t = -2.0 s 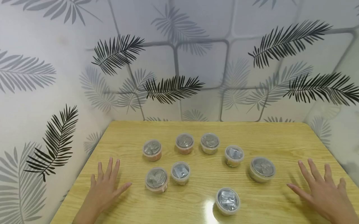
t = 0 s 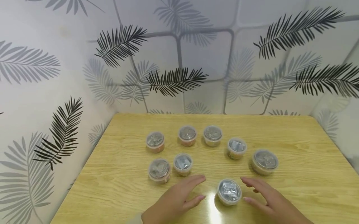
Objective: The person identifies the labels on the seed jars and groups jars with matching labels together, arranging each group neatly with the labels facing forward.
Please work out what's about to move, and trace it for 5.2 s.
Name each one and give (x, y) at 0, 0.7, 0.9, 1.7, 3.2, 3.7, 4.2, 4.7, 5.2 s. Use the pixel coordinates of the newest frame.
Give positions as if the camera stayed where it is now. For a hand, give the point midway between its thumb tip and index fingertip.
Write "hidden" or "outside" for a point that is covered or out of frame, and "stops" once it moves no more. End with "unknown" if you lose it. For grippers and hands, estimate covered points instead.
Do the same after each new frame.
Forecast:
small seed jar with clear lid and yellow label: (229, 192) (229, 192) (229, 191) (229, 189) (233, 171) (235, 168) (232, 170) stops
left hand: (203, 181) (219, 183) (220, 182) (221, 178) (224, 160) (226, 160) (226, 162) stops
right hand: (238, 181) (231, 185) (230, 184) (231, 181) (236, 160) (237, 162) (233, 164) stops

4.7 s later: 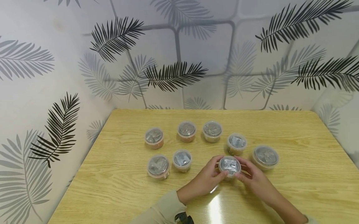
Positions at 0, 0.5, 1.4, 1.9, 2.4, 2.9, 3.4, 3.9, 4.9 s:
wide seed jar with clear lid: (265, 157) (265, 157) (265, 157) (264, 158) (265, 160) (277, 157) (276, 155) stops
left hand: (224, 159) (224, 159) (257, 159) (254, 157) (255, 156) (265, 153) (265, 148) (258, 143) (255, 142)
right hand: (231, 161) (231, 161) (267, 146) (264, 149) (267, 153) (278, 150) (279, 148) stops

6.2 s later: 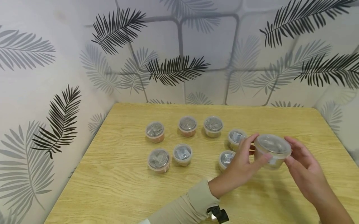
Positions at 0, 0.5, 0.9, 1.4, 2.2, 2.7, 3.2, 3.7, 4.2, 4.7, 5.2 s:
wide seed jar with clear lid: (272, 150) (274, 151) (276, 152) (271, 161) (261, 166) stops
left hand: (259, 142) (260, 141) (259, 144) (259, 154) (252, 159) unknown
right hand: (279, 145) (279, 144) (281, 147) (272, 158) (262, 162) (260, 162) (263, 159) (262, 145) (245, 136) (241, 137) (243, 131)

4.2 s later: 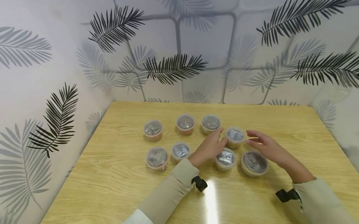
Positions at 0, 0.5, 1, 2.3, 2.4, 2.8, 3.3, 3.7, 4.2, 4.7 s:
small seed jar with clear lid and yellow label: (234, 137) (235, 137) (239, 132) (244, 135) (245, 136) (245, 136) (247, 137) (248, 136) (250, 138) (250, 137)
left hand: (223, 130) (226, 130) (228, 127) (233, 125) (233, 125) (233, 125) (237, 126) (235, 125) (239, 128) (236, 126)
right hand: (242, 134) (238, 136) (240, 129) (250, 128) (250, 128) (250, 128) (249, 130) (251, 132) (251, 133) (255, 134)

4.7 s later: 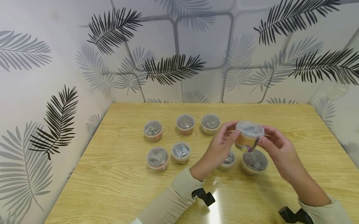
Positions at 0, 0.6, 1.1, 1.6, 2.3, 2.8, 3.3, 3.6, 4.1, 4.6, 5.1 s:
small seed jar with clear lid and yellow label: (248, 136) (249, 138) (249, 137) (249, 137) (253, 141) (262, 145) (260, 145) (253, 144) (230, 145) (206, 146) (206, 150)
left hand: (235, 125) (239, 128) (236, 127) (238, 128) (242, 131) (249, 136) (249, 137) (243, 137) (223, 138) (199, 142) (198, 146)
right hand: (254, 132) (251, 133) (253, 133) (253, 133) (256, 134) (265, 138) (262, 139) (255, 138) (233, 139) (209, 142) (205, 145)

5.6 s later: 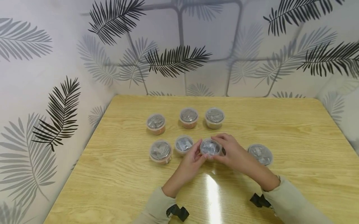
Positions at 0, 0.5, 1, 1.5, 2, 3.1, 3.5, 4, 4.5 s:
small seed jar with clear lid and yellow label: (183, 145) (183, 145) (183, 145) (182, 146) (184, 145) (189, 132) (192, 134) stops
left hand: (204, 143) (202, 146) (190, 158) (180, 153) (183, 149) (185, 134) (187, 132) (186, 130) (184, 128)
right hand: (209, 144) (208, 146) (199, 140) (185, 139) (185, 141) (195, 126) (195, 126) (196, 126) (199, 126)

